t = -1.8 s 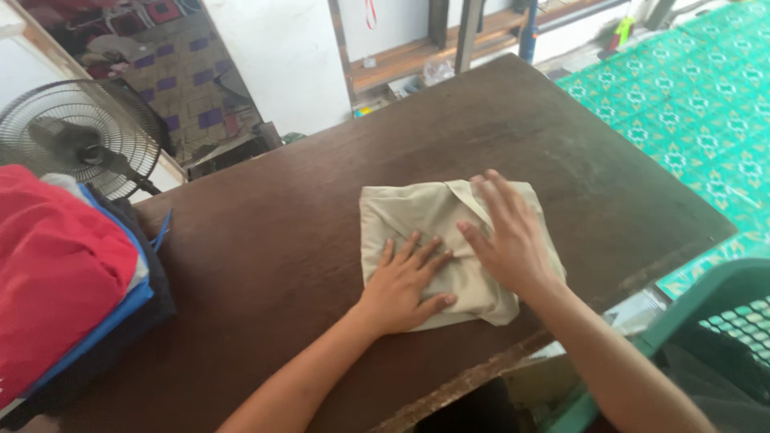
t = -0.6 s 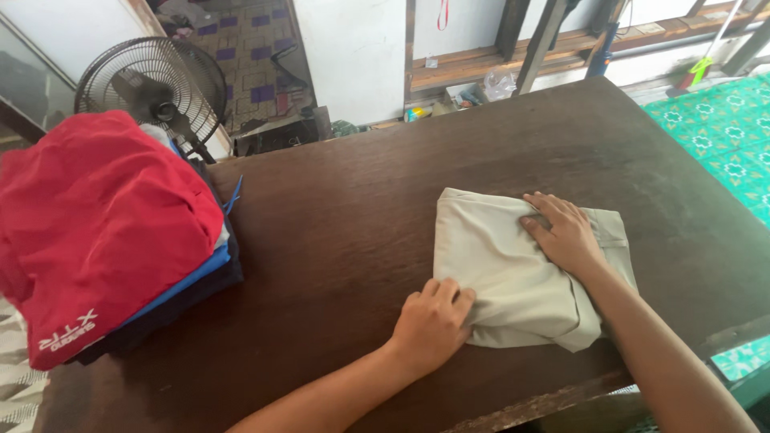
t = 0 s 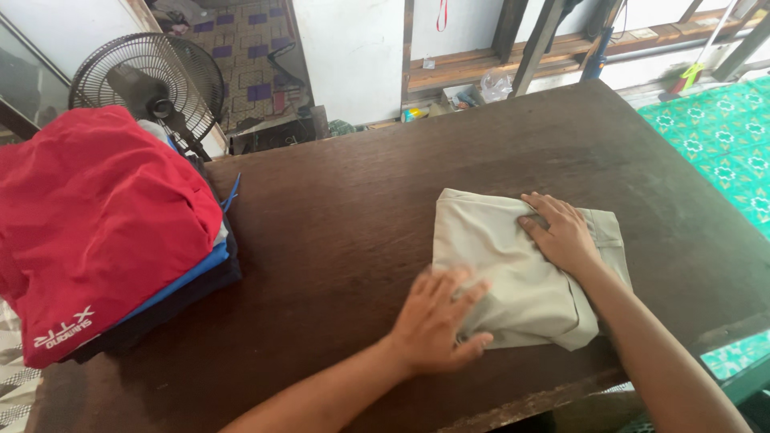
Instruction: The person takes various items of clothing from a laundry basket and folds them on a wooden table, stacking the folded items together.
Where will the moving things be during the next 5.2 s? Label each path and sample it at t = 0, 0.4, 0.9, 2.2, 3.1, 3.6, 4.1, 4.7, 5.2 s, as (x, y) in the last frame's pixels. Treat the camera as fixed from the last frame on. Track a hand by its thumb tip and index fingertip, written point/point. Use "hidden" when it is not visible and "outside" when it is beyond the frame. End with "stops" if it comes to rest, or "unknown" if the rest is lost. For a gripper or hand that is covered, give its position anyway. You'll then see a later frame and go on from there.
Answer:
beige shorts: (522, 269) (524, 272) (491, 285) (422, 327) (334, 203) (32, 174) (72, 222) (111, 193) (92, 201)
stack of folded red, blue and dark clothes: (111, 235) (111, 235) (111, 235) (111, 235) (111, 235) (111, 235) (111, 235) (111, 235) (140, 282)
left hand: (485, 334)/(483, 282) (473, 337)/(491, 295) (382, 268)/(410, 253) (338, 291)/(326, 276) (240, 187)/(249, 185) (1, 270)/outside outside (90, 225)/(43, 196) outside/(45, 230)
right hand: (522, 220)/(525, 195) (523, 222)/(526, 198) (520, 248)/(533, 236) (453, 250)/(459, 245) (389, 109)/(382, 110) (183, 185)/(151, 158) (190, 154)/(168, 153) (158, 159)/(163, 133) (182, 178)/(181, 153)

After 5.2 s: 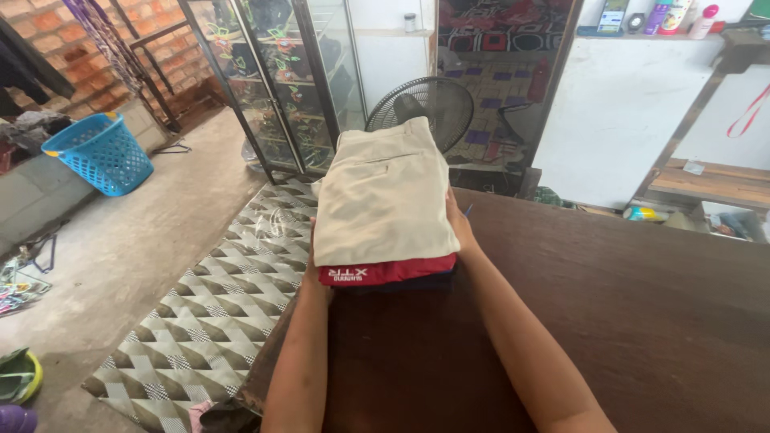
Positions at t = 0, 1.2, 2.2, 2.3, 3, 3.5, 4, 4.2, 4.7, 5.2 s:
left hand: (310, 215)/(347, 202) (347, 288)/(339, 268) (352, 277)/(314, 257) (357, 290)/(326, 265) (436, 415)/(404, 352) outside/(581, 368) outside/(607, 387) outside/(619, 390) outside outside
right hand: (441, 201)/(445, 180) (432, 293)/(441, 266) (417, 294)/(449, 254) (420, 300)/(449, 262) outside/(541, 380) outside/(652, 409) outside/(687, 424) outside outside unknown

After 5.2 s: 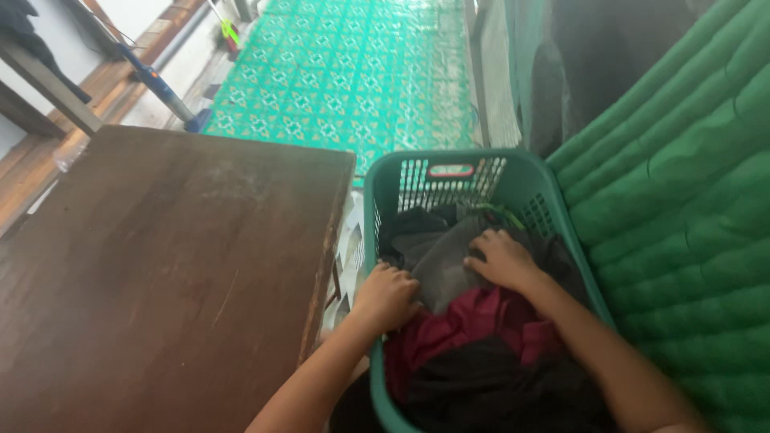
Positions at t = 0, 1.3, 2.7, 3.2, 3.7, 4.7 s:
maroon garment with gray striped panel: (469, 327) (476, 318) (450, 290) (482, 269) (458, 276) (22, 278)
left hand: (420, 314)/(409, 300) (421, 302)/(411, 290) (435, 285)/(415, 287) (422, 281)/(418, 273) (415, 304)/(415, 283) outside
right hand: (468, 272)/(475, 255) (513, 285)/(488, 267) (467, 312)/(434, 255) (499, 227)/(489, 217) (484, 288)/(470, 246) (182, 331)/(137, 300)

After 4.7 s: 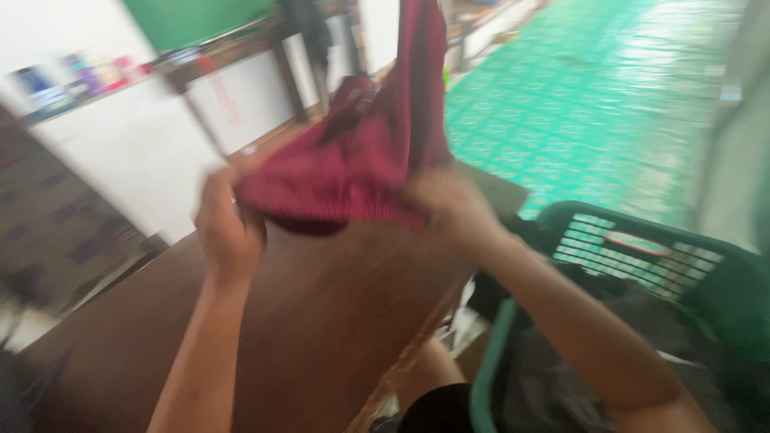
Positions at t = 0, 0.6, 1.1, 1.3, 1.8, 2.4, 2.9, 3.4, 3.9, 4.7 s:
maroon garment with gray striped panel: (355, 156) (293, 258) (293, 258) (293, 258) (293, 258) (293, 258) (285, 244) (343, 232) (420, 213) (413, 217)
black boxer briefs: (505, 259) (505, 259) (512, 266) (524, 272) (499, 268) (327, 330) (291, 352) (291, 345) (277, 354) (269, 314)
left hand: (253, 183)/(247, 169) (292, 345)/(286, 310) (474, 282)/(478, 247) (510, 290)/(515, 263) (440, 235)/(445, 222) (225, 292)/(224, 283) (222, 339)/(217, 330) (189, 336)/(183, 330) (205, 337)/(209, 322) (183, 345)/(175, 346)
right hand: (415, 229)/(406, 195) (413, 290)/(411, 256) (530, 273)/(522, 257) (533, 280)/(538, 268) (529, 294)/(546, 280) (391, 291)/(396, 285) (238, 293)/(242, 284) (329, 252)/(331, 234) (398, 225)/(403, 212) (347, 256)/(335, 246)

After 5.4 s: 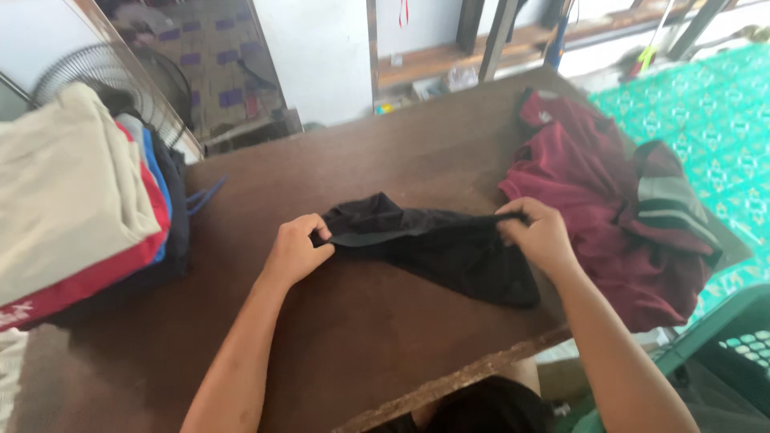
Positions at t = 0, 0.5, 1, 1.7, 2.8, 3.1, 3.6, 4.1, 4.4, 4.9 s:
black boxer briefs: (433, 243) (341, 136) (352, 271) (363, 219) (378, 255) (393, 252) (387, 244) (405, 251) (430, 245) (423, 245)
left hand: (327, 244)/(320, 235) (217, 112)/(225, 86) (244, 261)/(244, 248) (267, 281)/(274, 266) (253, 273)/(258, 269) (315, 201)/(310, 203) (265, 242)/(269, 239) (381, 165)/(383, 162) (438, 189)/(441, 172) (452, 229)/(437, 226)
right hand: (506, 227)/(500, 220) (478, 90)/(456, 62) (475, 202)/(459, 202) (493, 231)/(473, 214) (325, 352)/(326, 341) (361, 317)/(367, 297) (294, 334)/(305, 313) (456, 270)/(438, 248) (489, 264)/(483, 250) (483, 269)/(483, 250)

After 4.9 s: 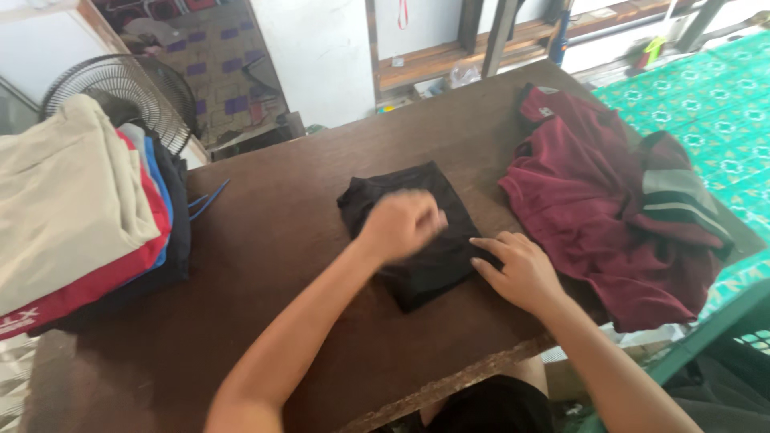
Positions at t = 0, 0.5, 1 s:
black boxer briefs: (415, 241) (400, 229) (338, 324)
left hand: (444, 223)/(429, 220) (390, 297)/(404, 284) (253, 347)/(261, 317)
right hand: (477, 263)/(477, 244) (470, 277)/(464, 252) (402, 287)/(395, 284)

